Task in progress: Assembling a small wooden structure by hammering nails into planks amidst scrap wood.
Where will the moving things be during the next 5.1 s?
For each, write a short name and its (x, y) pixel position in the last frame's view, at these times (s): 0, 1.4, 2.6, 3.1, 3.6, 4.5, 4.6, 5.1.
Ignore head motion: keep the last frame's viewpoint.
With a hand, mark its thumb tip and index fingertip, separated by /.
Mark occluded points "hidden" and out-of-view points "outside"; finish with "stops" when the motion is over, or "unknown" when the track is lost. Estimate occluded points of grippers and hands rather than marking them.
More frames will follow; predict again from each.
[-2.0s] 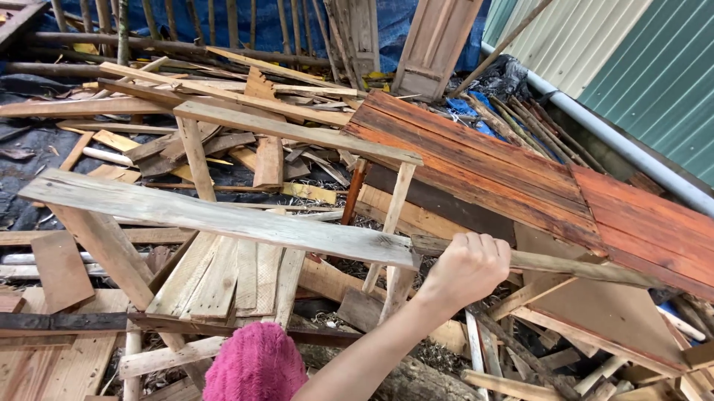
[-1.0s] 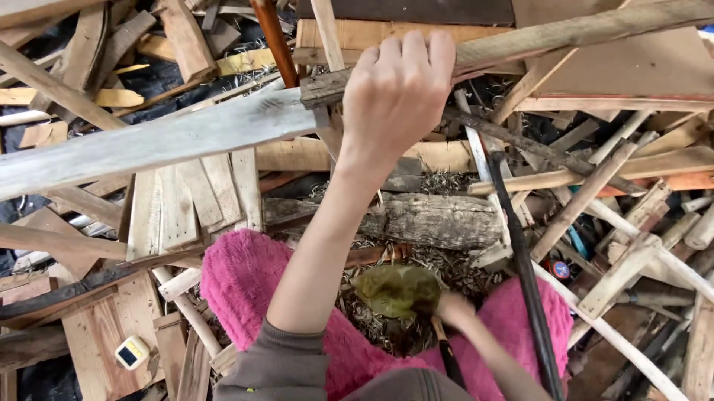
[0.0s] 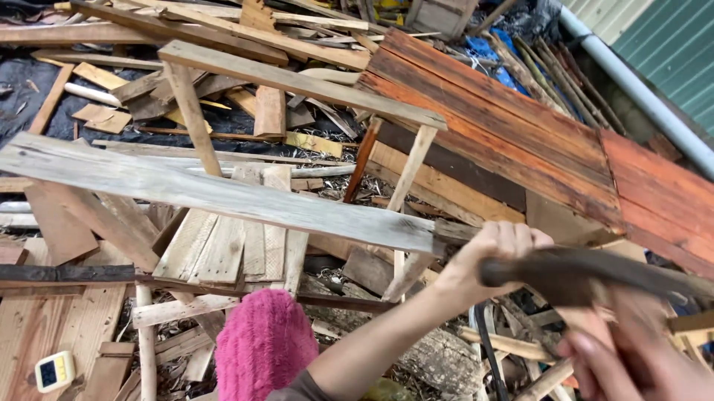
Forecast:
claw hammer: (589, 323) (526, 243) (552, 228) (567, 224) (519, 249) (510, 245) (512, 244) (502, 246)
narrow brown wooden slat: (591, 260) (564, 266) (562, 284) (559, 279) (555, 274) (530, 261) (537, 263) (552, 268)
left hand: (548, 252)/(522, 233) (531, 236)/(522, 232) (529, 239)/(512, 242) (533, 232)/(521, 241) (464, 258)/(527, 256) (468, 227)/(514, 251) (503, 224)/(498, 238) (533, 253)/(509, 241)
right hand: (584, 341)/(593, 284) (537, 260)/(533, 232) (548, 246)/(535, 230) (554, 236)/(564, 183) (522, 268)/(521, 232) (513, 267)/(519, 244) (529, 267)/(526, 225) (511, 268)/(508, 229)

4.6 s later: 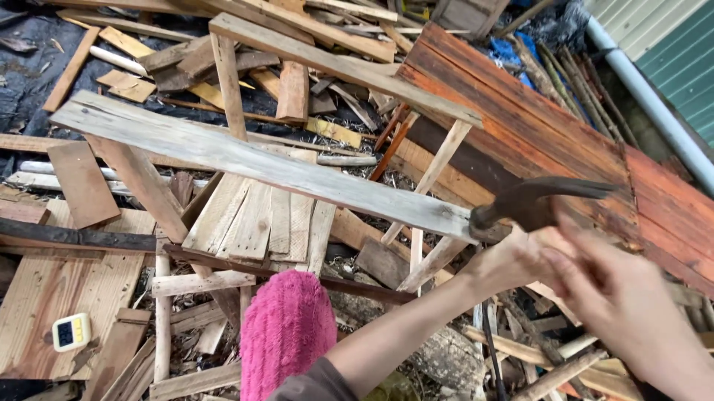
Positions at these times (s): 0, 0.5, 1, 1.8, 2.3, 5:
claw hammer: (549, 243) (539, 244) (563, 245) (607, 301) (564, 255) hidden
narrow brown wooden slat: (591, 262) (609, 268) (666, 296) stops
left hand: (534, 223)/(530, 236) (564, 254)/(540, 240) (502, 293)/(521, 290) (503, 244)/(479, 213) (498, 249)/(469, 217) (450, 253)/(438, 198)
right hand: (566, 266)/(565, 225) (546, 265)/(545, 227) (553, 263)/(553, 213) (588, 319)/(604, 282) (558, 272)/(553, 243) outside

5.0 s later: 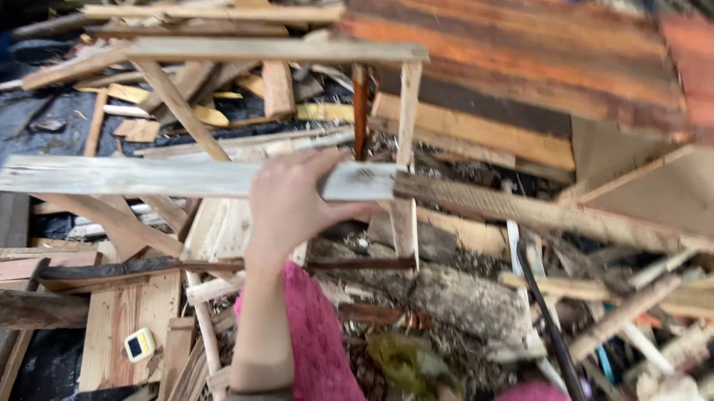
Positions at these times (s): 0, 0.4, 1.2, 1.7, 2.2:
yellow-green plastic bag: (411, 362) (411, 362) (407, 336) (394, 333) (399, 340)
left hand: (370, 212)/(347, 159) (419, 303)/(427, 302) (396, 334)/(396, 312) (397, 339)/(394, 347) (386, 355)/(382, 358)
right hand: (428, 398)/(435, 378) (430, 380)/(439, 377) (482, 379)/(490, 371) (430, 359)/(425, 350) (430, 358)/(438, 343)

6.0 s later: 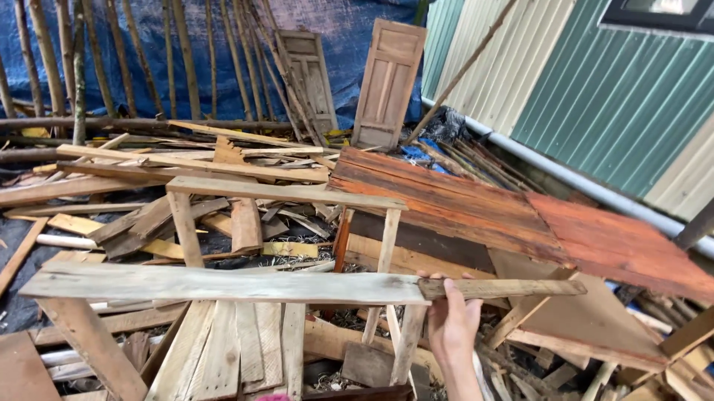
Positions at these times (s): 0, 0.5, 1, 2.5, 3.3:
narrow brown wooden slat: (502, 288) (519, 298) (522, 296) stops
right hand: (449, 285)/(465, 280) (456, 295)/(470, 285) (455, 297)/(467, 280) (465, 299)/(472, 280) (463, 299)/(473, 281)

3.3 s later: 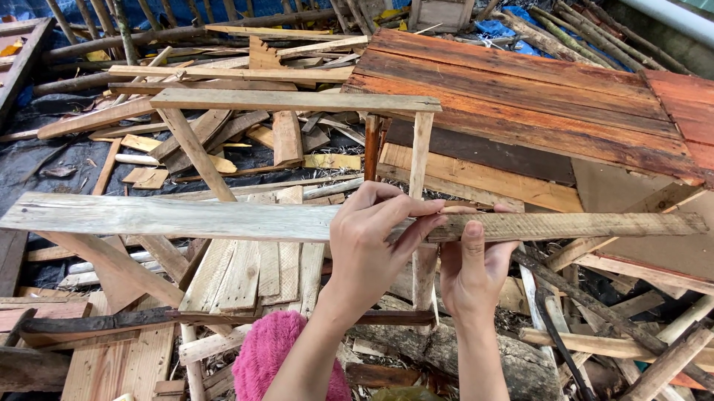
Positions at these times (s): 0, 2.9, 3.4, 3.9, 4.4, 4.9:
claw hammer: hidden hidden hidden hidden (598, 229) (562, 218)
narrow brown wooden slat: (560, 226) (573, 228) (571, 240) (562, 235) (552, 240) (540, 238)
left hand: (437, 219)/(436, 203) (436, 220)/(434, 218) (428, 227)/(430, 219) (434, 227)/(435, 224) (434, 229)/(434, 234) (433, 231)/(438, 240)

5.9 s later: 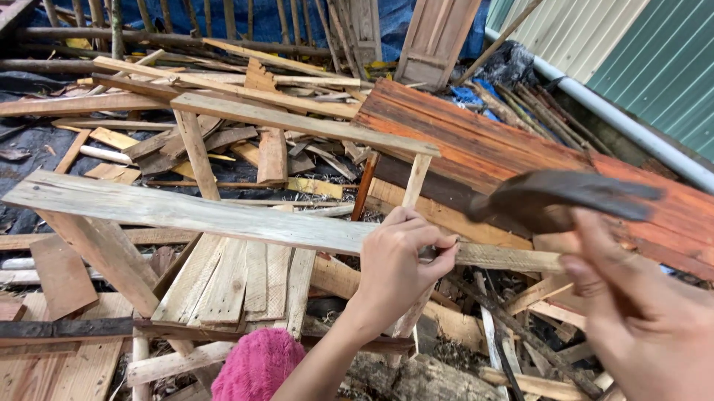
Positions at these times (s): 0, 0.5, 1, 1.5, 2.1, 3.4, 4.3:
claw hammer: (575, 243) (537, 247) (549, 239) (533, 241) (577, 244) (646, 216) outside
narrow brown wooden slat: (541, 262) (523, 254) (527, 252) (522, 251) (549, 255) (549, 255) (550, 263)
left hand: (449, 247)/(449, 241) (445, 247)/(447, 244) (443, 250)/(445, 244) (443, 249)/(446, 244) (435, 247)/(425, 213) (414, 261)/(399, 220) (469, 239)/(474, 228)
right hand: (577, 263)/(577, 223) (547, 264)/(543, 241) (552, 260)/(551, 224) (555, 265)/(545, 239) (582, 265)/(582, 236) (634, 224)/(644, 154) outside

